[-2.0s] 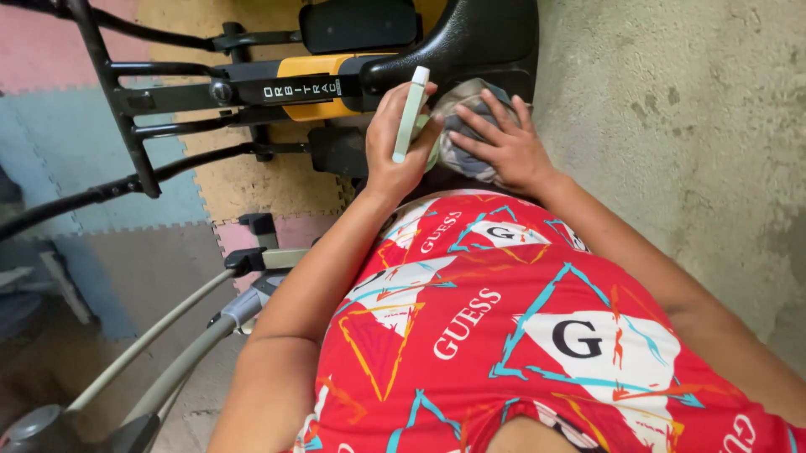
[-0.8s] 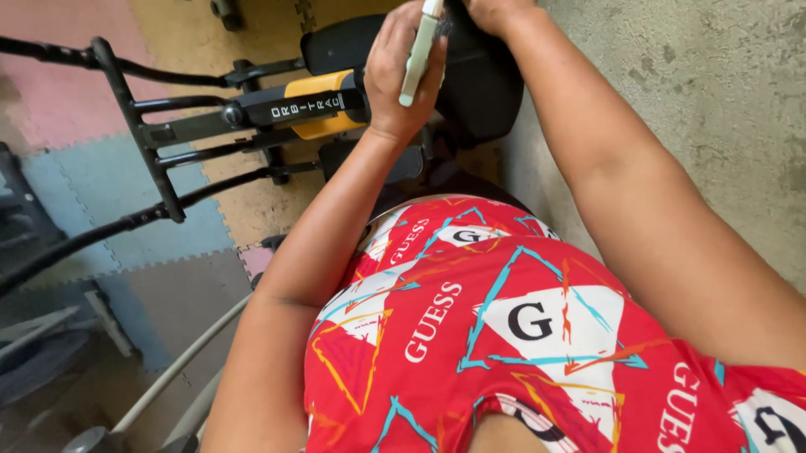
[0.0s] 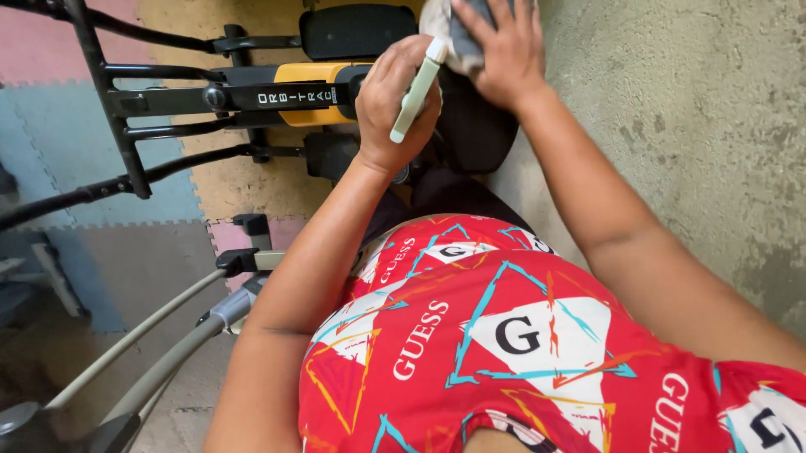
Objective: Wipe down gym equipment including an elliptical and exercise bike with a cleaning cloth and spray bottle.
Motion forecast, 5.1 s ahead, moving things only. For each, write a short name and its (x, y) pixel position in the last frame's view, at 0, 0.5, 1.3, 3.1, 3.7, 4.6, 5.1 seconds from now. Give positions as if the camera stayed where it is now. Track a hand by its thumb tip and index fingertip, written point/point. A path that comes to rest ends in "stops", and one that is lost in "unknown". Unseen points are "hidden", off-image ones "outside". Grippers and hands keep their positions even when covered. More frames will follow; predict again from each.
pale green spray bottle: (417, 96) (421, 87) (423, 106) (391, 142) (368, 107) (399, 104) (396, 100)
round gray, navy and red cleaning cloth: (461, 28) (522, 41) (488, 4) (460, 32) (461, 137) (506, 123) (532, 114)
left hand: (426, 73)/(433, 42) (429, 65)/(434, 38) (433, 80)/(437, 54) (408, 122)/(410, 91) (388, 85)/(380, 50) (406, 82)/(403, 57) (412, 87)/(405, 76)
right hand: (469, 57)/(460, 9) (516, 16)/(520, 7) (482, 2)/outside (440, 40)/(462, 20) (444, 163)/(421, 140) unknown

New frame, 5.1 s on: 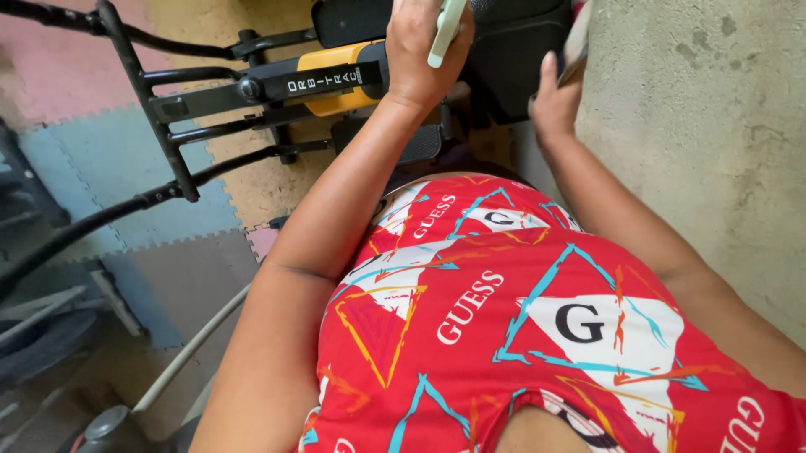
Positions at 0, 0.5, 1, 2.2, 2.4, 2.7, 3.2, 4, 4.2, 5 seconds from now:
pale green spray bottle: (446, 30) (427, 75) (340, 94) (371, 80) (368, 78) (383, 92) (396, 97) (374, 101) (360, 123) (255, 190)
round gray, navy and red cleaning cloth: (576, 44) (514, 46) outside (509, 92) (489, 66) (428, 25) outside (533, 27) outside (391, 105)
left hand: (461, 12)/outside (439, 67)/(439, 23) (352, 81)/(341, 50) (386, 62)/(370, 26) (383, 62)/(364, 29) (398, 71)/(376, 44) (410, 79)/(390, 52) (391, 91)/(375, 59) (377, 114)/(361, 85) (268, 190)/(239, 168)
right hand: (549, 55)/(572, 38) (490, 85)/(496, 17) outside (520, 130)/(483, 105) (490, 117)/(448, 87) (432, 70)/(389, 60) (458, 23)/(430, 5) (527, 62)/(514, 17) outside (392, 95)/(370, 99)

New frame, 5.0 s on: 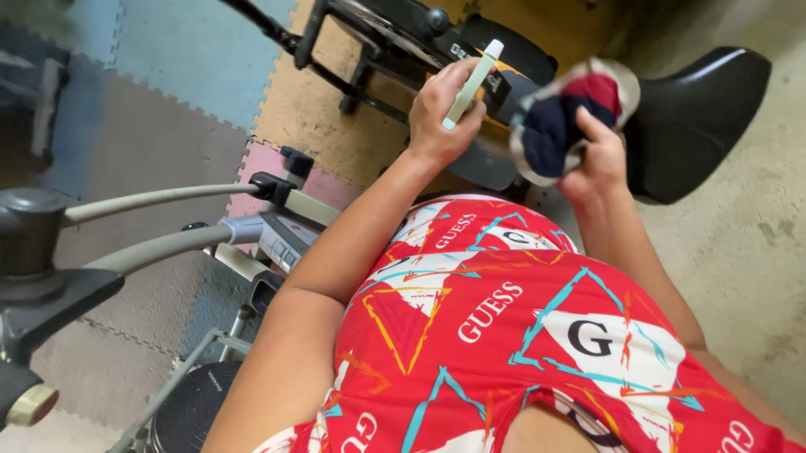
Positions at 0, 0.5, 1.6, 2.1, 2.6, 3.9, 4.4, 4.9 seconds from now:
pale green spray bottle: (469, 92) (347, 111) (190, 124) (204, 119) (164, 119) (122, 68) (119, 84) (122, 68)
round gray, navy and red cleaning cloth: (573, 120) (366, 27) hidden hidden hidden outside outside outside
left hand: (476, 101)/(481, 64) (351, 116)/(346, 98) (204, 114)/(160, 83) (217, 110)/(174, 83) (178, 110)/(133, 84) (140, 77)/(113, 37) (130, 93)/(113, 56) (134, 77)/(115, 36)
right hand: (584, 112)/(558, 104) outside unknown

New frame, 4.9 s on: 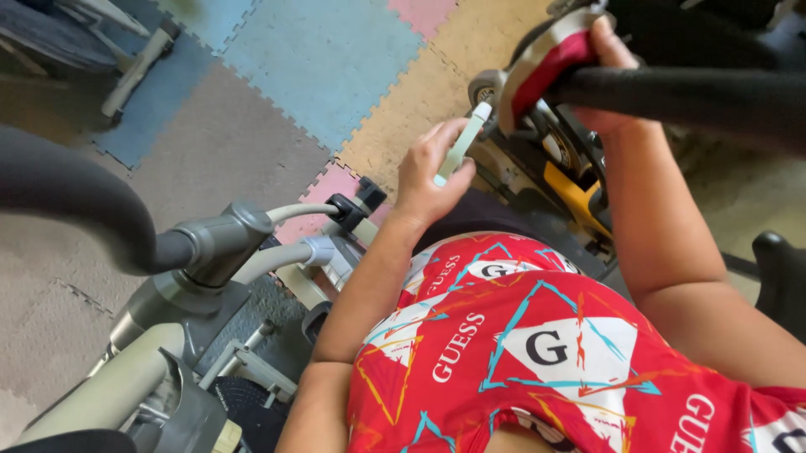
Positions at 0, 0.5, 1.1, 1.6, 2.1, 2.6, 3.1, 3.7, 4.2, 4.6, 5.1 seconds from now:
pale green spray bottle: (460, 150) (479, 110) (514, 102) (502, 72) (488, 9) (533, 4) outside outside outside outside outside
round gray, navy and red cleaning cloth: (548, 65) (498, 74) (526, 87) (534, 83) (520, 58) (515, 90) (515, 106) (454, 115) outside outside outside
left hand: (468, 161)/(471, 125) (484, 122)/(488, 79) (507, 111)/(534, 79) (482, 87)/(524, 63) (466, 30)/(512, 7) (513, 21)/(560, 4) outside outside outside outside outside
right hand: (605, 19)/(563, 38) (508, 67)/(496, 84) (538, 76)/(518, 90) (524, 82)/(500, 93) (532, 60)/(507, 67) (507, 92)/(491, 91) (524, 102)/(497, 91) (485, 130)/(477, 111) outside outside outside

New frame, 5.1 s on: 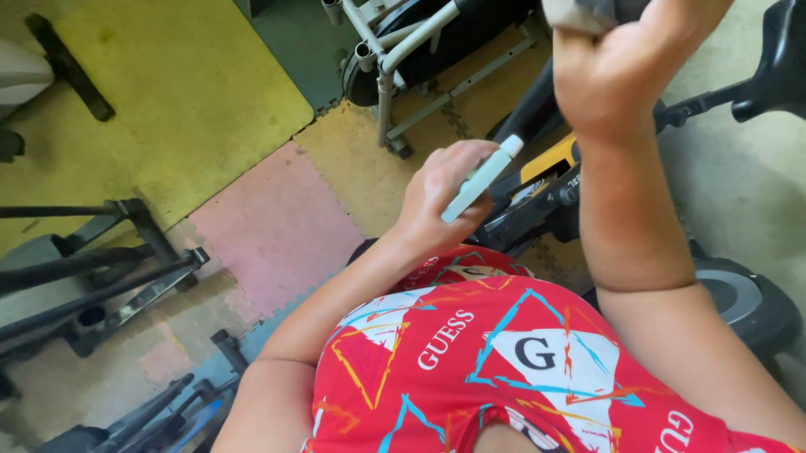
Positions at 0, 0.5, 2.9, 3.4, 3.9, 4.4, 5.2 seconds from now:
pale green spray bottle: (477, 184) (433, 171) (362, 153) (389, 169) (424, 196) (438, 221) (451, 242)
round gray, navy and red cleaning cloth: (592, 13) (505, 139) (506, 124) (466, 179) (474, 177) (456, 204) (482, 254)
left hand: (477, 197)/(494, 153) (439, 187)/(446, 146) (359, 162)/(392, 143) (391, 179)/(421, 156) (432, 205)/(461, 178) (445, 228)/(469, 204) (455, 248)/(481, 228)
right hand: (566, 33)/outside (475, 150)/(494, 123) (496, 115)/(533, 114) (455, 170)/(489, 168) (440, 197)/(480, 160) (448, 203)/(472, 183) (445, 235)/(466, 204)

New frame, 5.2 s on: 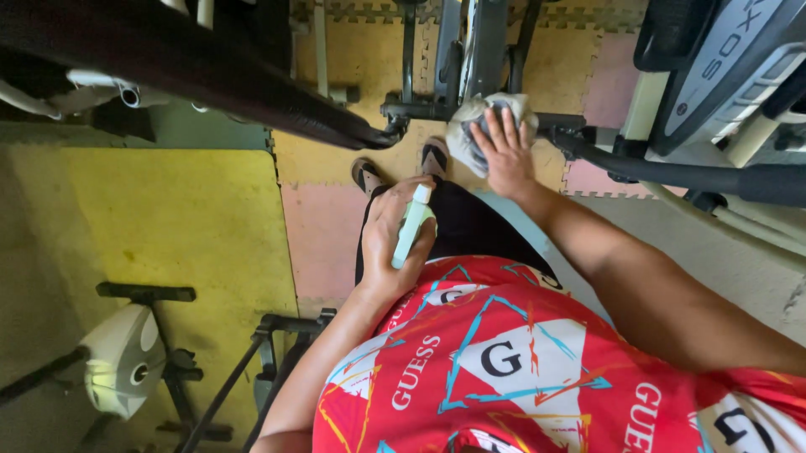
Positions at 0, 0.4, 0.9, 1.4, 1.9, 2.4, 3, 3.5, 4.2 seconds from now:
pale green spray bottle: (413, 226) (425, 225) (434, 222) (433, 220) (431, 209) (436, 202) (433, 205) (443, 199) (454, 184)
round gray, navy and red cleaning cloth: (489, 131) (438, 117) (521, 91) (502, 60) (483, 30) (456, 110) (511, 13) (484, 32) (519, 16)
left hand: (425, 222)/(424, 185) (436, 224)/(439, 187) (442, 223)/(449, 188) (442, 224)/(448, 186) (440, 210)/(446, 173) (444, 206)/(449, 165) (441, 208)/(444, 167) (450, 205)/(454, 163) (459, 189)/(469, 145)
right hand: (441, 152)/(425, 110) (453, 147)/(428, 113) (505, 108)/(530, 80) (485, 76)/(508, 45) (460, 75)/(463, 22) (452, 138)/(444, 101) (508, 52)/(518, 19) (477, 66)/(489, 16) (519, 53)/(529, 5)

